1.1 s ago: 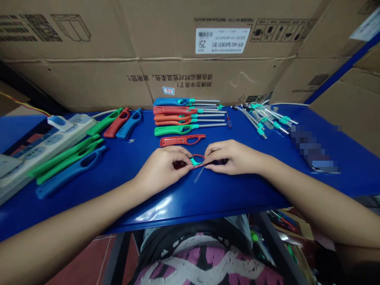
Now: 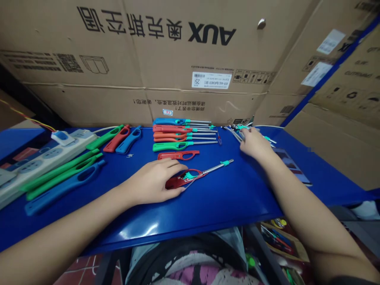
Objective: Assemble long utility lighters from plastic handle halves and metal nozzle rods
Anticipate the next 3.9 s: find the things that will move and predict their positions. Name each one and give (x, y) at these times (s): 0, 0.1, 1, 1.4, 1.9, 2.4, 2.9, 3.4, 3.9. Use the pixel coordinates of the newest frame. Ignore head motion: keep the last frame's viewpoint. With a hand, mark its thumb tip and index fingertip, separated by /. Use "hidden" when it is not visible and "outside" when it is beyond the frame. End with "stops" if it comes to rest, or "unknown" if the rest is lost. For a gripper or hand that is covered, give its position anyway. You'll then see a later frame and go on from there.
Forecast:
small clear plastic fuel tank: hidden hidden hidden hidden (237, 127) (189, 166) (180, 161) (179, 172) (185, 168)
left hand: (182, 188)/(190, 171) (179, 187)/(191, 171) (184, 181)/(188, 175) (182, 178)/(185, 175) (186, 173)/(189, 161) (190, 168)/(191, 162) (182, 160)/(179, 154) (188, 164)/(185, 167) (191, 171)/(192, 162)
right hand: (243, 141)/(240, 132) (247, 145)/(243, 134) (246, 135)/(244, 133) (243, 137)/(245, 138) (236, 129)/(239, 130) (195, 168)/(195, 167) (196, 182)/(192, 177) (196, 174)/(195, 175) (196, 169)/(194, 169)

